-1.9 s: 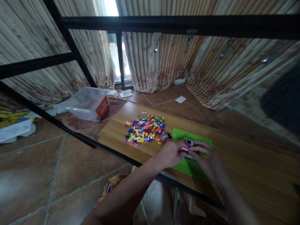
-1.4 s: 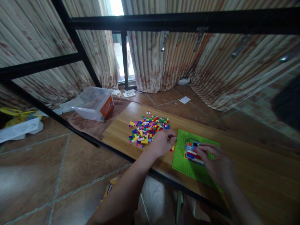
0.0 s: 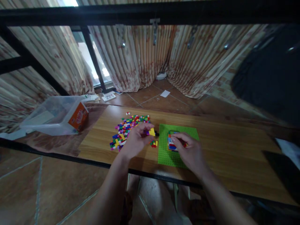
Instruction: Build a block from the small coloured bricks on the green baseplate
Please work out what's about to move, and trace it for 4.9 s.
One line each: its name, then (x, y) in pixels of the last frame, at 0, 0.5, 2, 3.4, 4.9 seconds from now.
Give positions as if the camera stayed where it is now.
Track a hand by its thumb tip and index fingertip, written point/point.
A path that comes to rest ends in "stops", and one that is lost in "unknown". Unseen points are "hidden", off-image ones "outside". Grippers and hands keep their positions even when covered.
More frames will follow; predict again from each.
yellow brick with purple end: (152, 132) (168, 137) (181, 148) stops
left hand: (155, 138)/(155, 129) (173, 145)/(167, 140) (170, 142)/(172, 140) (166, 139)/(168, 136) (139, 128)/(141, 127)
right hand: (173, 138)/(170, 139) (167, 139)/(168, 142) (183, 149)/(184, 150) (193, 138)/(191, 138) (158, 142)/(149, 135)

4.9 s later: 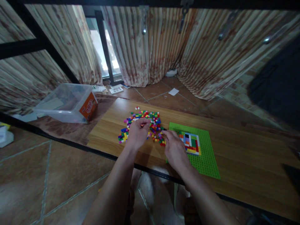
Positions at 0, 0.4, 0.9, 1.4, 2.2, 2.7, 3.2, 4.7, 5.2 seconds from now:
left hand: (149, 123)/(152, 123) (151, 129)/(155, 129) (153, 128)/(155, 129) (156, 129)/(157, 129) (161, 131)/(162, 133) (168, 136)/(170, 138) (160, 130)/(162, 131) (116, 129)/(119, 128) (122, 131)/(125, 129)
right hand: (168, 140)/(159, 132) (168, 140)/(159, 130) (165, 135)/(160, 133) (193, 141)/(190, 140) (190, 143)/(189, 144) (189, 143)/(188, 145) (207, 132)/(202, 136) (144, 150)/(140, 151) (133, 146)/(132, 147)

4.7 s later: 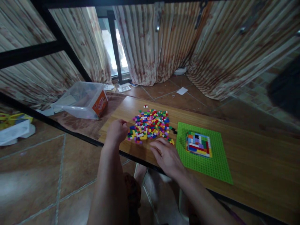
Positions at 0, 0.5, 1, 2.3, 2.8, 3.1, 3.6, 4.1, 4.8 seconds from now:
long yellow brick: hidden hidden hidden (166, 132) (169, 131) (184, 133) (211, 147) (209, 147) (207, 147)
left hand: (125, 126)/(128, 125) (131, 128)/(133, 126) (140, 131)/(141, 128) (166, 131)/(162, 129) (169, 133)/(166, 132) (179, 135)/(178, 133) (187, 143)/(188, 143) (190, 145)/(191, 147) (188, 144)/(189, 144)
right hand: (152, 148)/(148, 148) (142, 143)/(140, 144) (162, 135)/(161, 134) (164, 131)/(162, 132) (167, 133)/(163, 131) (186, 135)/(181, 135) (213, 148)/(209, 148) (208, 149)/(207, 149) (207, 149)/(205, 149)

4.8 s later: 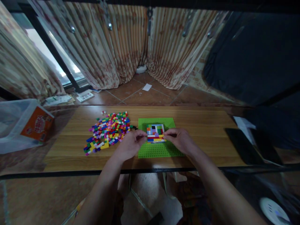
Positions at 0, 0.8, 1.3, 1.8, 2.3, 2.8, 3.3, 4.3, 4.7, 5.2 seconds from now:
small yellow brick: hidden hidden hidden hidden hidden (133, 129) (144, 134) (150, 131) (170, 125) (165, 136)
left hand: (146, 138)/(148, 138) (111, 134)/(114, 135) (112, 137)/(118, 138) (122, 136)/(126, 136) (129, 133)/(129, 134) (133, 131)/(134, 132) (145, 138)/(145, 136) (150, 134)/(148, 134) (132, 131)/(132, 132) (133, 130)/(134, 131)
right hand: (163, 137)/(162, 137) (146, 137)/(144, 139) (129, 150)/(127, 153) (130, 152)/(128, 156) (131, 150)/(129, 154) (139, 138)/(135, 139) (145, 134)/(142, 135) (150, 130)/(149, 129) (171, 125)/(170, 122) (165, 137)/(164, 136)

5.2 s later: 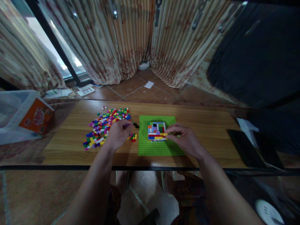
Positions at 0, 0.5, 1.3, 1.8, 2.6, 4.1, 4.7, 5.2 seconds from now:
small yellow brick: (166, 134) (164, 135) (133, 132) hidden hidden hidden hidden hidden
small pink brick: hidden hidden (127, 126) (144, 130) (163, 134) (158, 133) hidden hidden
left hand: (133, 127)/(135, 128) (134, 129)/(136, 125) (129, 129)/(132, 127) (142, 133)/(144, 127) (145, 133)/(148, 130) (142, 132)/(144, 131) (120, 122)/(121, 119) (115, 125)/(117, 123)
right hand: (166, 135)/(165, 134) (164, 136)/(163, 135) (138, 130)/(134, 130) (145, 129)/(143, 131) (164, 138)/(164, 139) (168, 132)/(168, 132) (152, 133)/(151, 135) (131, 140)/(127, 140)

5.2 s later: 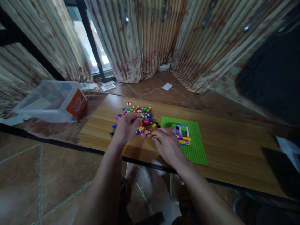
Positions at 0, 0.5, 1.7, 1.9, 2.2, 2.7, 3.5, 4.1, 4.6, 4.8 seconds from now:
small light pink brick: hidden (142, 135) (164, 127) (180, 133) (185, 137) hidden hidden hidden hidden hidden
small black brick: (159, 126) (159, 126) (159, 126) (159, 126) (159, 126) (159, 126) (157, 124) (162, 127) (187, 134) (186, 136)
left hand: (141, 120)/(142, 119) (128, 117)/(129, 116) (124, 119)/(126, 119) (128, 119)/(129, 120) (132, 120)/(133, 121) (137, 124)/(139, 127) (140, 127)/(142, 130) (141, 128)/(142, 131) (143, 127)/(142, 132) (144, 127)/(143, 132)
right hand: (154, 137)/(149, 137) (145, 139)/(142, 137) (166, 126)/(163, 127) (182, 132)/(181, 133) (187, 137)/(185, 138) (165, 133)/(162, 136) (159, 126)/(158, 127) (163, 128)/(162, 129) (189, 137)/(188, 137) (189, 138)/(188, 139)

